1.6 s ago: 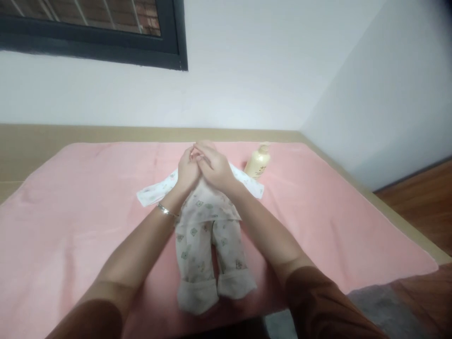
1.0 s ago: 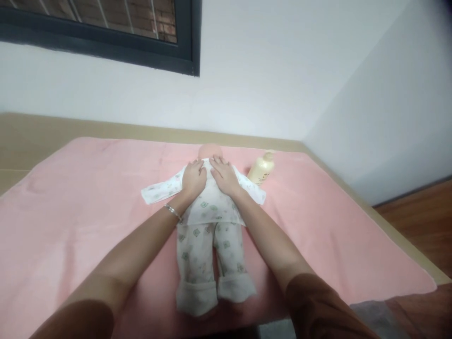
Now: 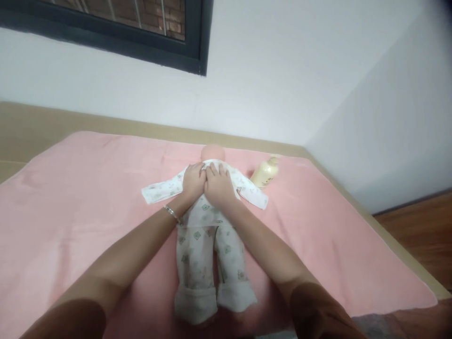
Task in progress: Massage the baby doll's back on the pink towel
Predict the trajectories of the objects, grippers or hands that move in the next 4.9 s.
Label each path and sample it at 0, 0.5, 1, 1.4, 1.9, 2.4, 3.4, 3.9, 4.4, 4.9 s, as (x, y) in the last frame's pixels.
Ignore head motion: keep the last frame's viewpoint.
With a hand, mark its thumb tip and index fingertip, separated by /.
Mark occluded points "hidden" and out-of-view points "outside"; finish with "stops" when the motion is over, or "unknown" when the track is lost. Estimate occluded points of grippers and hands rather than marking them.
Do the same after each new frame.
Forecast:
left hand: (203, 170)/(207, 166) (203, 171)/(207, 166) (203, 171)/(207, 165) (203, 170)/(206, 165) (211, 173)/(213, 167) (212, 179)/(212, 177) (208, 168)/(210, 174) (210, 169)/(209, 167) (209, 170)/(212, 171) (214, 174)/(215, 173)
right hand: (209, 178)/(209, 166) (212, 175)/(217, 164) (215, 169)/(222, 161) (214, 171)/(213, 164) (219, 171)/(223, 174) (224, 165)/(224, 175) (213, 178)/(213, 171) (216, 169)/(222, 166) (215, 176)/(221, 173) (217, 170)/(226, 168)

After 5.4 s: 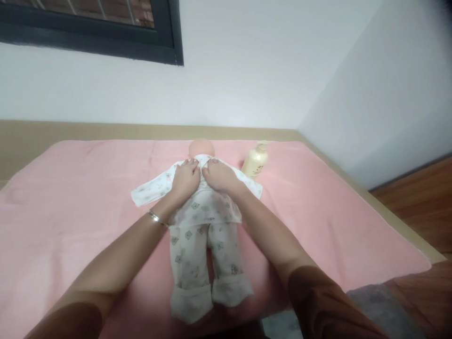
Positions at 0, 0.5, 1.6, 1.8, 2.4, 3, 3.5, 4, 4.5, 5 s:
right hand: (204, 169)/(208, 168) (206, 172)/(208, 171) (205, 164)/(209, 164) (204, 165)/(209, 160) (205, 164)/(212, 162) (207, 165)/(210, 163) (203, 169)/(208, 165) (203, 166)/(211, 161) (204, 166)/(208, 159) (201, 174)/(204, 167)

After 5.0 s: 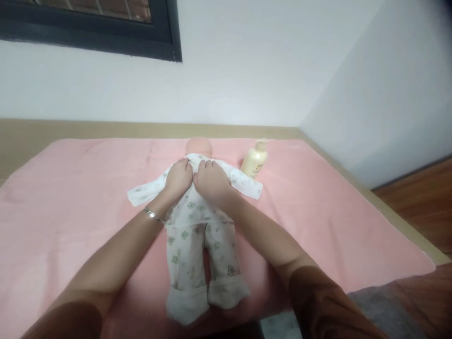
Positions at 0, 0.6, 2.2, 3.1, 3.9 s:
right hand: (198, 173)/(202, 165) (201, 159)/(196, 150) (201, 163)/(191, 153) (249, 130)/(250, 123) (246, 142)/(249, 134)

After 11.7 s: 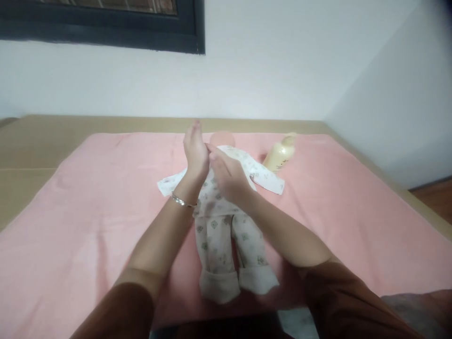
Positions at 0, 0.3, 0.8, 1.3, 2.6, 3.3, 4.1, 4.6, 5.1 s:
left hand: (199, 125)/(205, 121) (211, 150)/(213, 144) (213, 159)/(219, 152) (212, 161)/(217, 155) (209, 162)/(216, 155) (209, 161)/(215, 154) (224, 165)/(219, 153) (220, 165)/(220, 156) (215, 158)/(214, 153)
right hand: (212, 153)/(198, 145) (219, 158)/(210, 153) (221, 160)/(219, 144) (229, 156)/(234, 148) (221, 164)/(214, 155) (224, 160)/(223, 149) (227, 156)/(231, 148) (225, 161)/(223, 151) unknown

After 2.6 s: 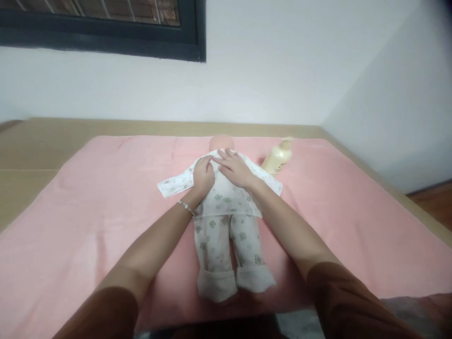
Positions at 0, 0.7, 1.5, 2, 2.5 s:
left hand: (209, 164)/(215, 157) (209, 164)/(215, 157) (223, 168)/(218, 156) (219, 167)/(220, 158) (215, 161)/(214, 156)
right hand: (220, 166)/(213, 158) (223, 163)/(222, 152) (226, 159)/(230, 151) (224, 163)/(223, 154) unknown

